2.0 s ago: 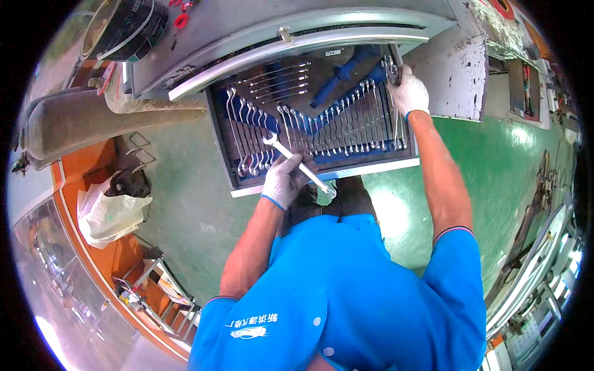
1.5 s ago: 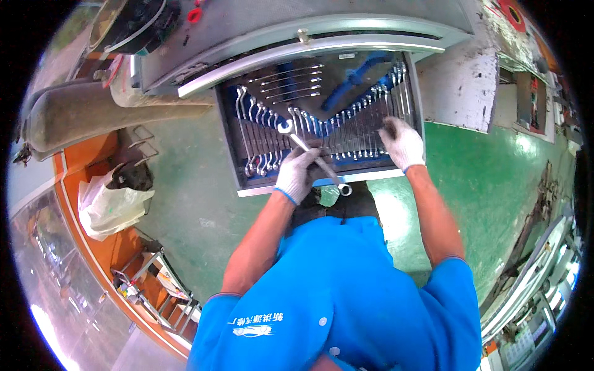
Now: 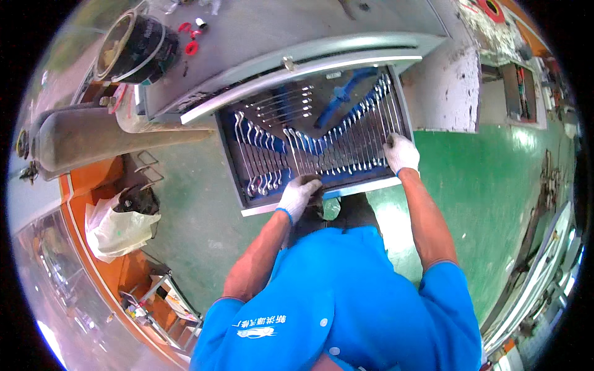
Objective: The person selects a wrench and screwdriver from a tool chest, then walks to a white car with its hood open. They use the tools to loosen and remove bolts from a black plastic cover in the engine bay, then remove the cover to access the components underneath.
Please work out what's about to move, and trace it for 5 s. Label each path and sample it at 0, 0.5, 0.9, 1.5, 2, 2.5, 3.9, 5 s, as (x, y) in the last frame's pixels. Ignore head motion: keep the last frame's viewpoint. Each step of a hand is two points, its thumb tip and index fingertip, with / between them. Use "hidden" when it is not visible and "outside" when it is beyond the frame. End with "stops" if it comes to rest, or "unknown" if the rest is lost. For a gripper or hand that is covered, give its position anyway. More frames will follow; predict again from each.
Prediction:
tool drawer with socket set: (297, 72) (297, 72) (295, 79) (301, 102) (309, 136) (311, 141) (314, 136) (314, 136)
left hand: (319, 182)/(320, 180) (311, 197)/(313, 199) (323, 201)/(316, 199) (273, 184)/(270, 173) (269, 209)/(266, 204) (267, 208)/(264, 203) (333, 156)/(332, 149) (335, 156)/(335, 147)
right hand: (386, 144)/(390, 140) (385, 113)/(391, 111) (357, 57)/(351, 65) (376, 121)/(368, 123) (394, 184)/(382, 177) (417, 196)/(404, 188) (414, 192)/(417, 187) (391, 177)/(400, 170)

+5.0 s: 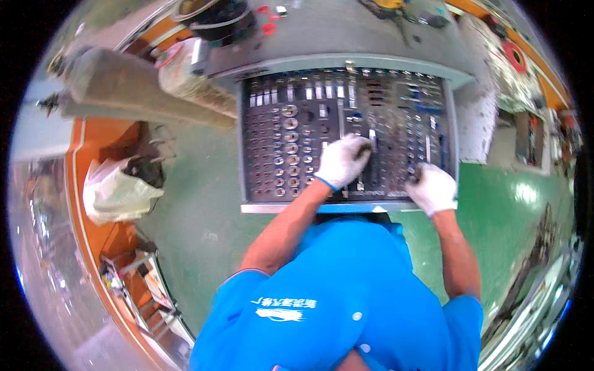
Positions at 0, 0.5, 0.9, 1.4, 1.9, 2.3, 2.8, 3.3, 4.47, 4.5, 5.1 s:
left hand: (367, 152)/(369, 145) (380, 190)/(385, 172) (320, 181)/(316, 169) (307, 177)/(305, 166) (305, 176)/(301, 167) (303, 175)/(298, 162) (287, 179)/(280, 168) (290, 181)/(281, 170) (295, 184)/(288, 172) (295, 184)/(288, 172) (286, 182)/(281, 173)
right hand: (411, 180)/(419, 176) (384, 182)/(383, 181) (392, 187)/(392, 185) (388, 189)/(390, 186) (386, 189)/(389, 187) (386, 189)/(388, 187) (375, 160)/(376, 153) (337, 91)/(339, 90) (330, 89)/(344, 89) (330, 90)/(344, 90) (349, 161)/(353, 142)

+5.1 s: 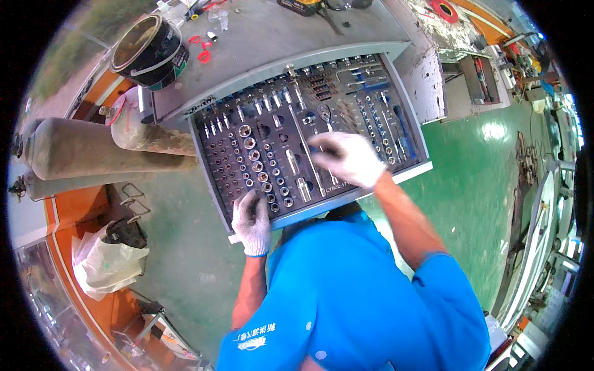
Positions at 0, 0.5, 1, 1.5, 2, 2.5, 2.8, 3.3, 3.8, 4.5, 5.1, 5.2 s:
right hand: (317, 159)/(314, 141) (406, 158)/(408, 151) (406, 156)/(408, 151) (384, 155)/(392, 146) (380, 150)/(388, 148) (382, 153)/(388, 148) (384, 152)/(387, 148) (385, 149)/(388, 147) (383, 130)/(388, 128) (273, 94)/(288, 96) (272, 108)/(284, 106) (265, 109)/(276, 112)

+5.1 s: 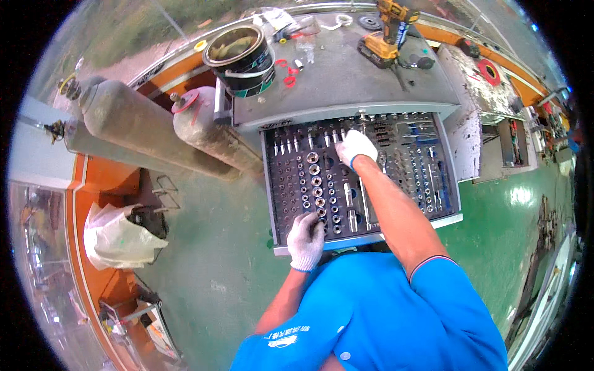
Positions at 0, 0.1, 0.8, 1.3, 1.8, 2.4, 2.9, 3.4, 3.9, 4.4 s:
tool drawer with socket set: (360, 178) (360, 178) (360, 178) (361, 180) (364, 152) (382, 125) stops
chrome deep socket: hidden hidden (334, 133) (402, 190) (445, 236) hidden hidden hidden hidden hidden
green-handled screwdriver: hidden hidden hidden hidden hidden (514, 146) (514, 146) (516, 154) (528, 163) (516, 180)
left hand: (320, 223)/(315, 215) (321, 224)/(316, 216) (323, 223)/(320, 216) (368, 247)/(375, 235) (346, 170)/(347, 163) (476, 201)/(474, 201) (508, 179)/(503, 181) (510, 167)/(504, 167) (525, 157)/(518, 157) (510, 169)/(504, 175)
right hand: (337, 144)/(347, 144) (331, 143)/(339, 148) (327, 133)/(344, 131) (404, 190)/(399, 178) (445, 243)/(445, 228) (491, 217)/(492, 212) (517, 171)/(517, 173) (514, 159)/(510, 154) (525, 171)/(521, 159) (498, 133)/(496, 133)

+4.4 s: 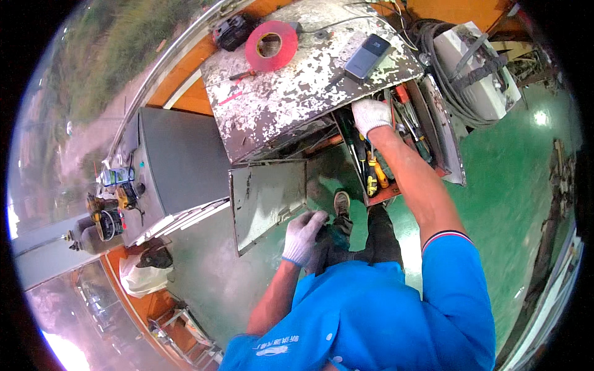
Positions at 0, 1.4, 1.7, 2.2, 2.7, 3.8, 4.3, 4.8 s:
green-handled screwdriver: (334, 234) (429, 243) (478, 240) (531, 187) (506, 131) hidden hidden hidden
silver utility knife: hidden (470, 259) (483, 257) (495, 260) (525, 246) hidden hidden hidden
left hand: (321, 215)/(322, 219) (436, 223)/(427, 227) (486, 221)/(473, 231) (533, 172)/(523, 179) (510, 139)/(501, 131) (562, 116)/(559, 113) unknown
right hand: (360, 113)/(361, 113) (459, 262)/(460, 255) (479, 261)/(480, 255) (492, 262)/(490, 264) (525, 247)/(521, 246) unknown

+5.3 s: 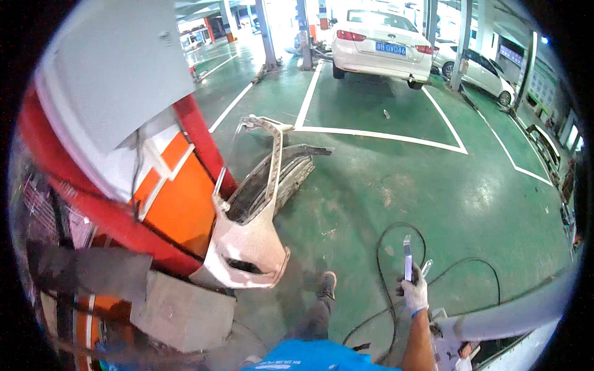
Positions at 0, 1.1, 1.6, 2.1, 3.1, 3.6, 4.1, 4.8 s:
silver utility knife: (408, 263) (400, 40) hidden hidden (309, 60) (298, 50) (300, 50) (314, 50)
left hand: (263, 356)/(263, 356) (321, 175)/(317, 183) (292, 55)/(287, 56) (286, 51)/(283, 53) (278, 71)/(275, 74) (273, 68)/(272, 70) (279, 54)/(278, 56) (290, 49)/(288, 51)
right hand: (405, 282)/(412, 262) (399, 67)/(397, 66) (380, 102)/(380, 103) (354, 75)/(353, 75) (307, 60)/(309, 62) (298, 49)/(298, 51) (299, 49)/(300, 51) (312, 49)/(314, 51)

